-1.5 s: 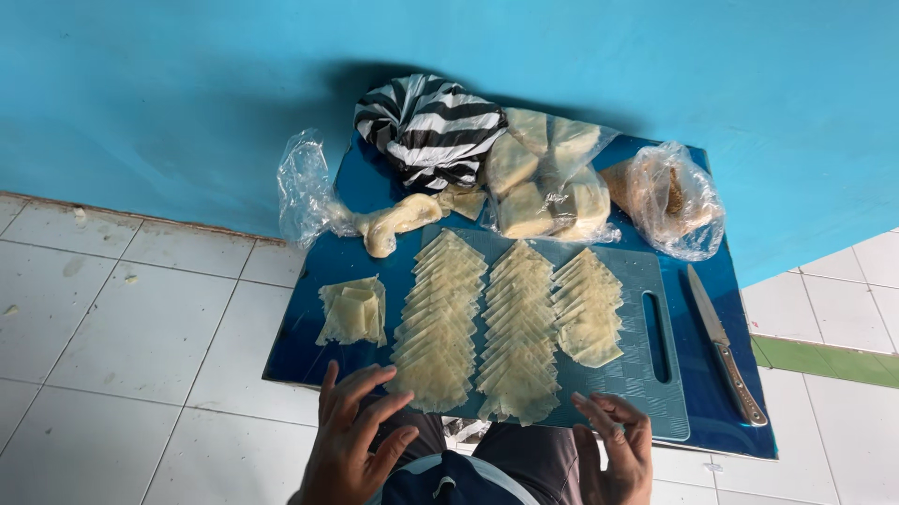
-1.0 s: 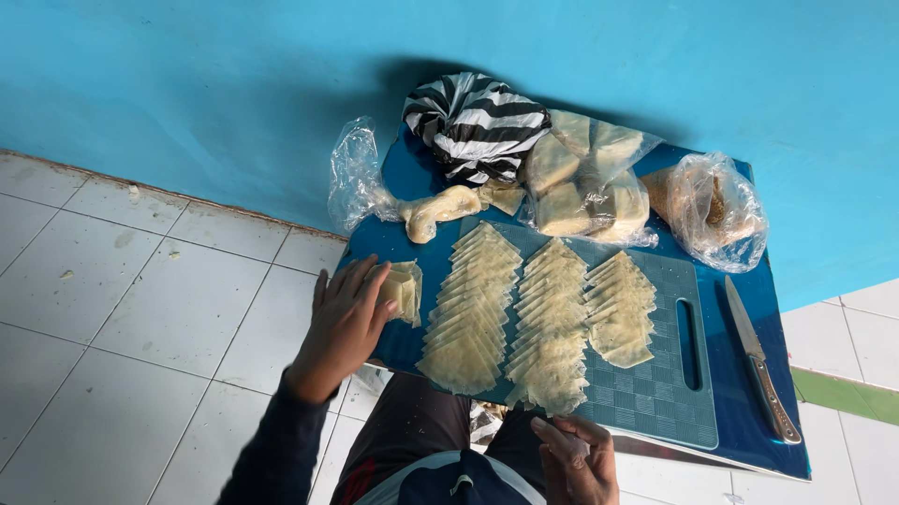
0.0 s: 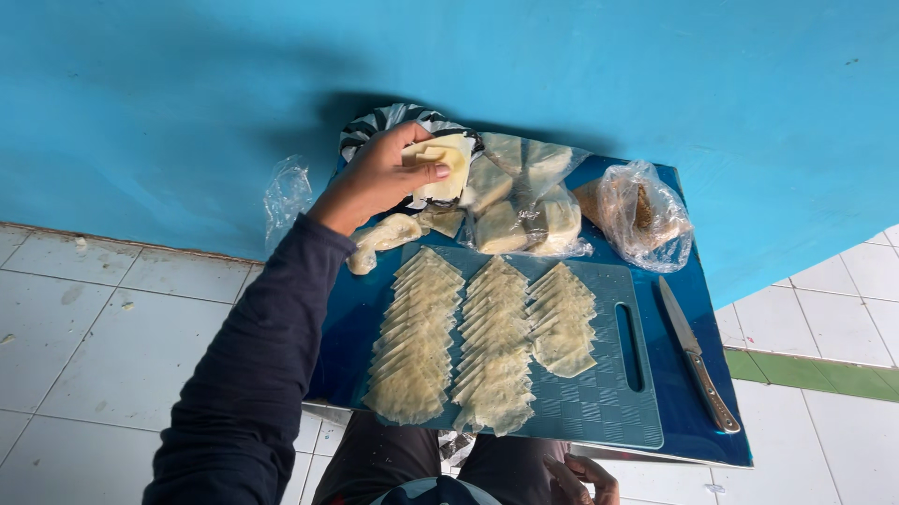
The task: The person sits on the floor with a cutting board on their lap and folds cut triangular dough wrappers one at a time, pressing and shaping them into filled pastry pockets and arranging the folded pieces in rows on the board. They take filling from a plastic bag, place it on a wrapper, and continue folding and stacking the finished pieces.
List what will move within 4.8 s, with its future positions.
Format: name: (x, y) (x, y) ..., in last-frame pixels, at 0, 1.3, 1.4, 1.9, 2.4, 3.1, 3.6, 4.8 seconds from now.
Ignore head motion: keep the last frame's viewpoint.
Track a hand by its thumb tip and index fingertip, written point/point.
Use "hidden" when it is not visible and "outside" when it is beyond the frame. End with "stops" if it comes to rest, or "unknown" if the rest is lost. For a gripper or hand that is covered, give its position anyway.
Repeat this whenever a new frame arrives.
small stack of loose dough wrappers: (438, 166) (545, 215) (534, 219) (599, 214) (616, 247) (564, 265) (487, 233) (491, 236)
clear plastic bag of dough wrappers: (523, 199) (523, 199) (523, 199) (523, 199) (524, 196) (529, 189) (549, 194) (537, 195)
left hand: (450, 173)/(440, 159) (547, 217)/(547, 206) (541, 218)/(540, 209) (491, 274)/(491, 239) (484, 239)/(477, 215) (526, 226)/(512, 192) (547, 202)/(533, 175) (529, 216)/(509, 191)
right hand: (552, 479)/(548, 462) (563, 230)/(562, 200) (554, 223)/(555, 196) (621, 215)/(625, 199) (638, 247)/(638, 232) (584, 261)/(578, 247) (485, 235)/(490, 205) (511, 258)/(498, 233)

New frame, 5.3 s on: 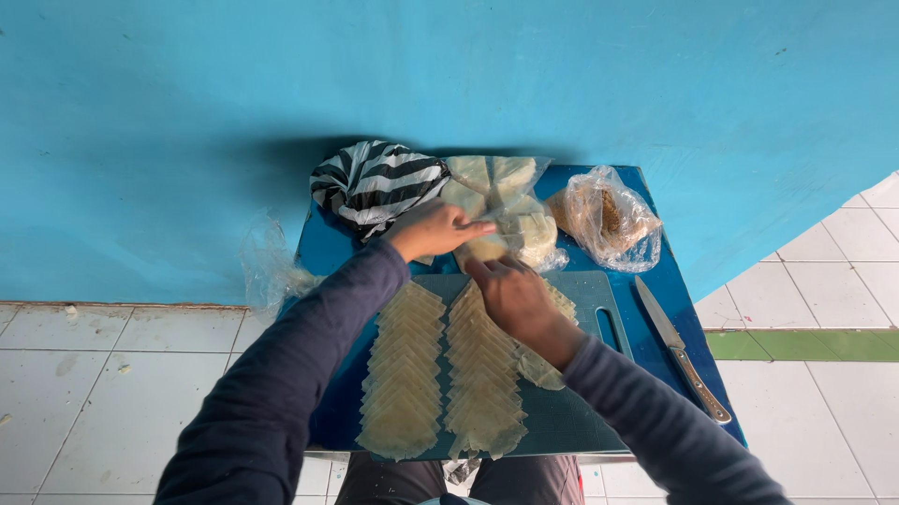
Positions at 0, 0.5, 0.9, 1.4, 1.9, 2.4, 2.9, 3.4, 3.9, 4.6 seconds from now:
short fanned bunch of triangular wrappers: (485, 417) (485, 417) (485, 417) (485, 417) (485, 417) (484, 410) (485, 404) (514, 417) (597, 338) (596, 305)
left hand: (489, 232)/(456, 234) (469, 259)/(461, 238) (432, 283)/(427, 250) (399, 483)/(365, 434) (406, 474)/(375, 418) (470, 420)/(454, 399) (469, 412)/(469, 391) (503, 422)/(502, 406) (590, 318)/(583, 309) (466, 326)/(461, 312)
right hand: (484, 279)/(472, 267) (542, 269)/(539, 259) (593, 316)/(586, 302) (551, 470)/(566, 427) (523, 462)/(533, 423) (508, 417)/(517, 395) (504, 417)/(511, 400) (540, 431)/(553, 412) (618, 335)/(631, 323) (624, 321)/(634, 295)

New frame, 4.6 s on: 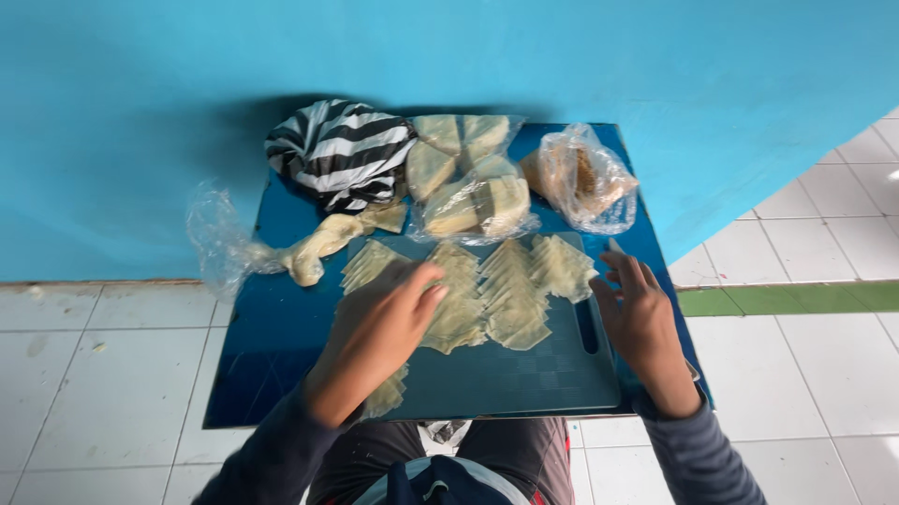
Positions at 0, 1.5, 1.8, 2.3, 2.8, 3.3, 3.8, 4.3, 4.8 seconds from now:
single triangular dough wrapper: hidden (383, 384) (444, 359) (480, 367) (480, 379) stops
left hand: (436, 295)/(430, 281) (347, 404)/(336, 385) (365, 403)/(359, 388) (449, 383)/(439, 348) (447, 390)/(441, 374) (454, 388)/(447, 370) stops
right hand: (597, 284)/(608, 258) (399, 382)/(399, 365) (460, 351)/(456, 339) (474, 399)/(468, 375) (526, 364)/(528, 351) (598, 211)/(608, 204) (618, 189)/(618, 176) (595, 178)/(623, 165) (622, 126)/(629, 128)

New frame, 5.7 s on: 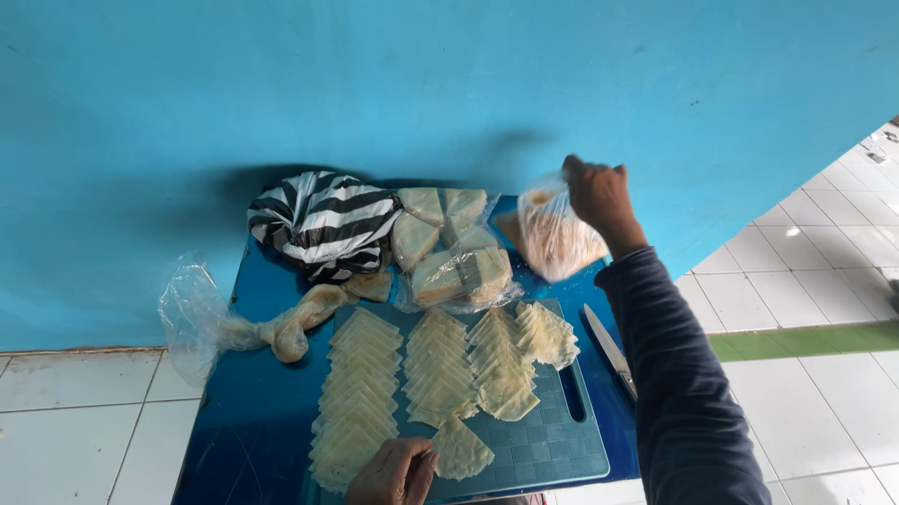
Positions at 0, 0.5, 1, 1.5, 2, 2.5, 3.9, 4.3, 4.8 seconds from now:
small spoon: hidden hidden hidden hidden hidden (590, 262) (575, 261) (594, 261) (486, 447)
right hand: (567, 168)/(564, 167) (588, 174)/(586, 171) (555, 232)/(572, 181) (610, 253)/(617, 242) (555, 261)/(551, 252) (599, 269)/(602, 261) (581, 267)/(581, 264) (610, 273)/(610, 269) (515, 450)/(506, 441)

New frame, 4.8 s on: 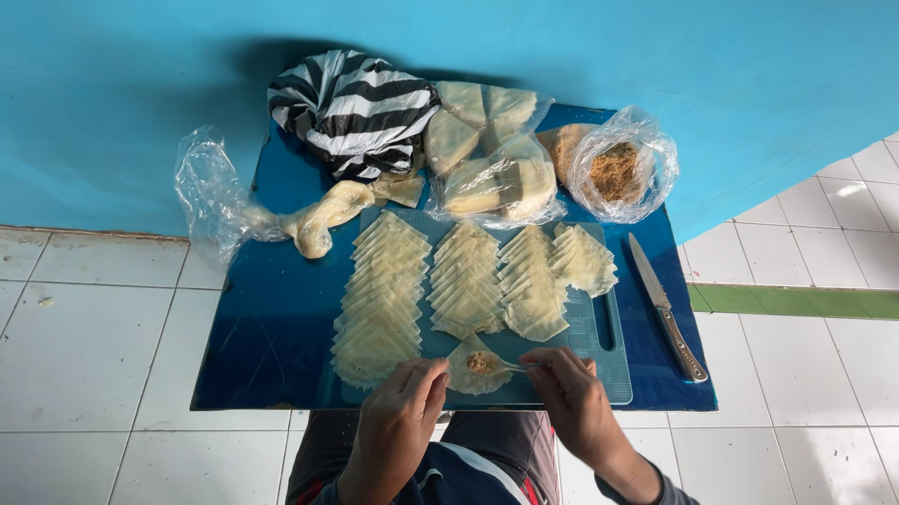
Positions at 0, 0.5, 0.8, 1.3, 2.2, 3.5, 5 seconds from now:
small spoon: (506, 366) (503, 376) (503, 378) (514, 378) (644, 203) hidden hidden
left hand: (445, 380)/(439, 362) (450, 385)/(443, 371) (447, 387)/(441, 364) (455, 399)/(447, 365) (448, 389)/(451, 363) (460, 385)/(460, 356) (468, 407)/(469, 376)
right hand: (535, 372)/(527, 362) (535, 394)/(518, 372) (534, 413)/(518, 379) (549, 389)/(538, 375) (632, 244)/(643, 223) (494, 386)/(496, 372) (484, 395)/(480, 374)

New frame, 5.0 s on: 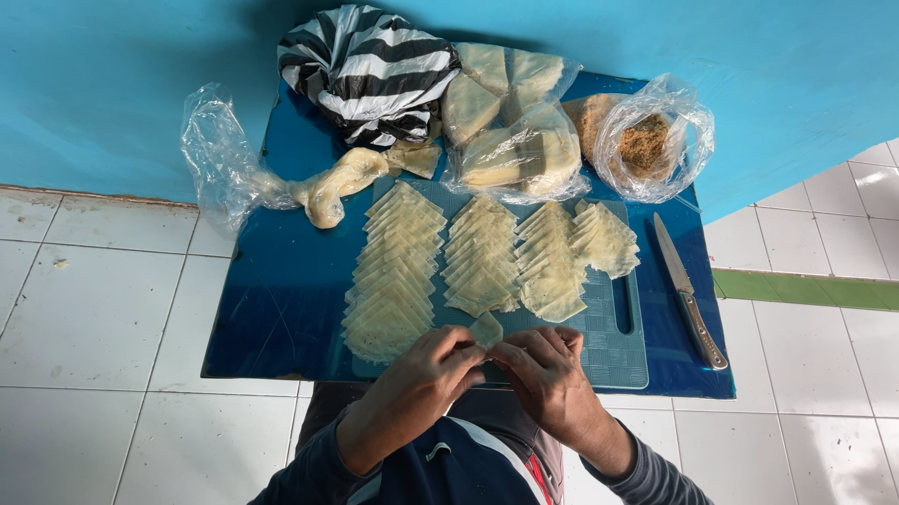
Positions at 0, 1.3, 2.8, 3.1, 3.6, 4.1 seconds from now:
left hand: (479, 383)/(482, 352) (478, 393)/(477, 370) (483, 363)/(472, 352) (480, 349)/(471, 341) (474, 354)/(474, 336) (470, 343)/(475, 322)
right hand: (495, 371)/(493, 351) (493, 384)/(490, 366) (495, 360)/(492, 348) (497, 362)/(495, 351) (505, 376)/(497, 343) (492, 357)/(498, 315)

